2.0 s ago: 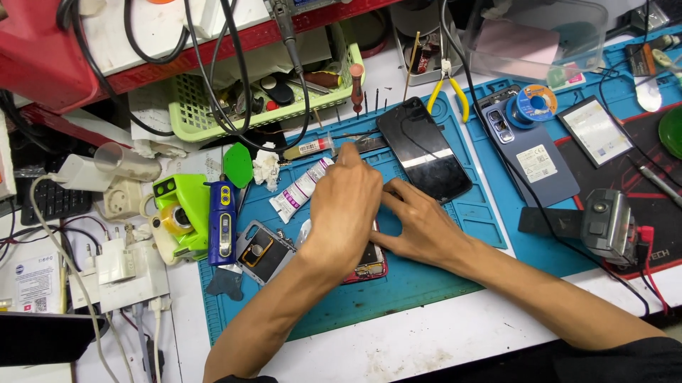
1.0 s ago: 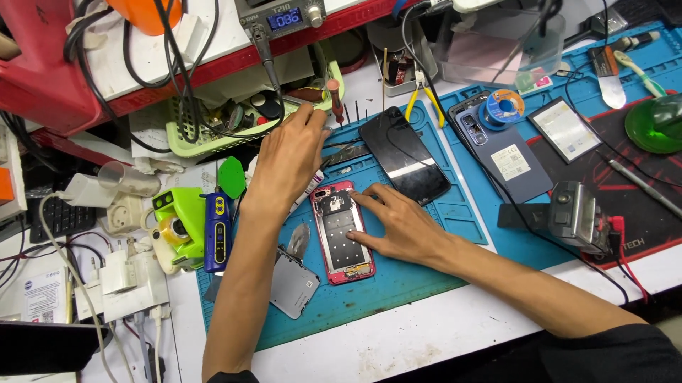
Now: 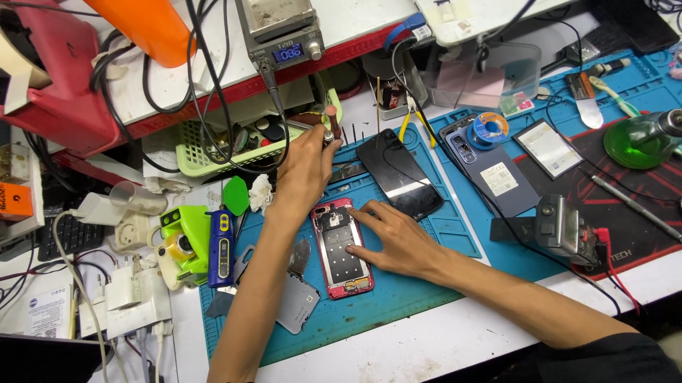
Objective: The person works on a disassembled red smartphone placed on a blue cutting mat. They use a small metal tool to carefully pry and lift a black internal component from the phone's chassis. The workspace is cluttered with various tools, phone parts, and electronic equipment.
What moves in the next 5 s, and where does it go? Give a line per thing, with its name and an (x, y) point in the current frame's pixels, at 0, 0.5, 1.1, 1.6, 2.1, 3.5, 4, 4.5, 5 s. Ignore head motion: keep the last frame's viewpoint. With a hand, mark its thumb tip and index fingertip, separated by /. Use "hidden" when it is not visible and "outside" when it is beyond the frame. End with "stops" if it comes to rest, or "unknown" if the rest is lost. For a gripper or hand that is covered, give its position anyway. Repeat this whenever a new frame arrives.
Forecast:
red smartphone chassis: (342, 249) (342, 249) (342, 249) (342, 249) (338, 289) (311, 257) (324, 255) (327, 257) (303, 252)
small silver screwdriver: (328, 137) (322, 119) (326, 136) stops
left hand: (339, 142)/(333, 143) (331, 131)/(323, 133) (317, 203)/(312, 203) (317, 249)/(313, 233) (310, 254)/(302, 231) (275, 234)/(283, 227) (285, 239)/(291, 232) (288, 240)/(296, 231) (264, 236)/(270, 228)
right hand: (349, 247)/(349, 214) (348, 248)/(345, 214) (347, 284)/(344, 214) (353, 281)/(338, 214) (354, 260)/(341, 212) (353, 271)/(330, 233) (352, 240)/(344, 233) (356, 241)/(353, 238) (350, 266)/(329, 235)

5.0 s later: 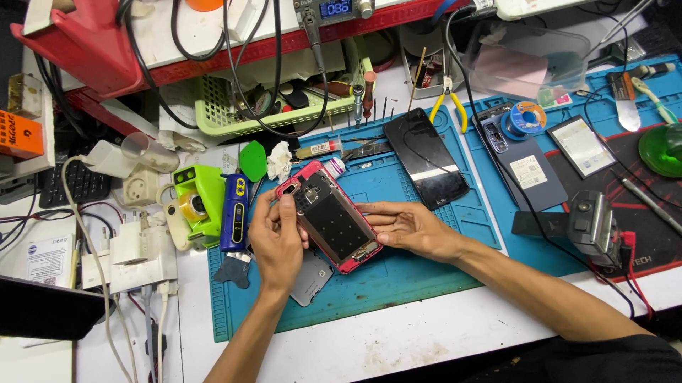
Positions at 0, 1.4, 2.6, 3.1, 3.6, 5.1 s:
red smartphone chassis: (330, 217) (364, 242) (365, 247) (361, 247) (381, 258) (364, 249)
left hand: (286, 199)/(291, 192) (330, 216)/(337, 206) (337, 214)/(346, 204) (333, 213)/(343, 206) (353, 228)/(361, 221) (337, 214)/(334, 202)
right hand: (373, 239)/(352, 206) (378, 215)/(372, 226) (381, 211)/(370, 214) (376, 212)/(355, 206) (392, 195)/(388, 228) (384, 205)/(376, 206)

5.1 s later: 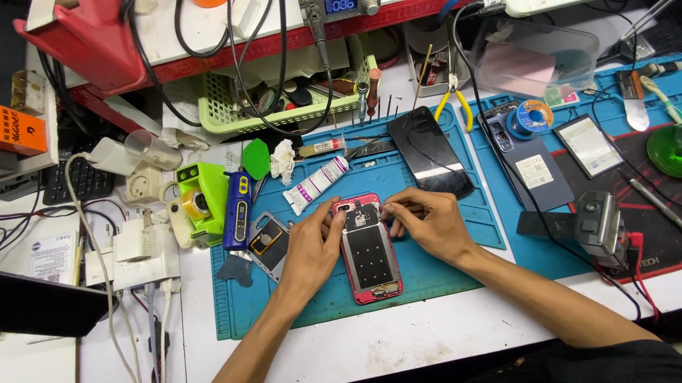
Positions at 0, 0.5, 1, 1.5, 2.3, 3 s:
white and purple glue tube: (317, 183) (317, 183) (343, 209) (335, 220) (330, 217) (235, 200)
left hand: (340, 213)/(338, 201) (317, 204)/(297, 174) (315, 200)/(323, 201) (350, 228)/(347, 208) (341, 220)/(339, 207) (210, 182)/(246, 183)
right hand: (388, 204)/(380, 206) (396, 191)/(390, 221) (391, 202)/(378, 192) (379, 222)/(372, 238) (384, 222)/(380, 208) (386, 210)/(371, 195)

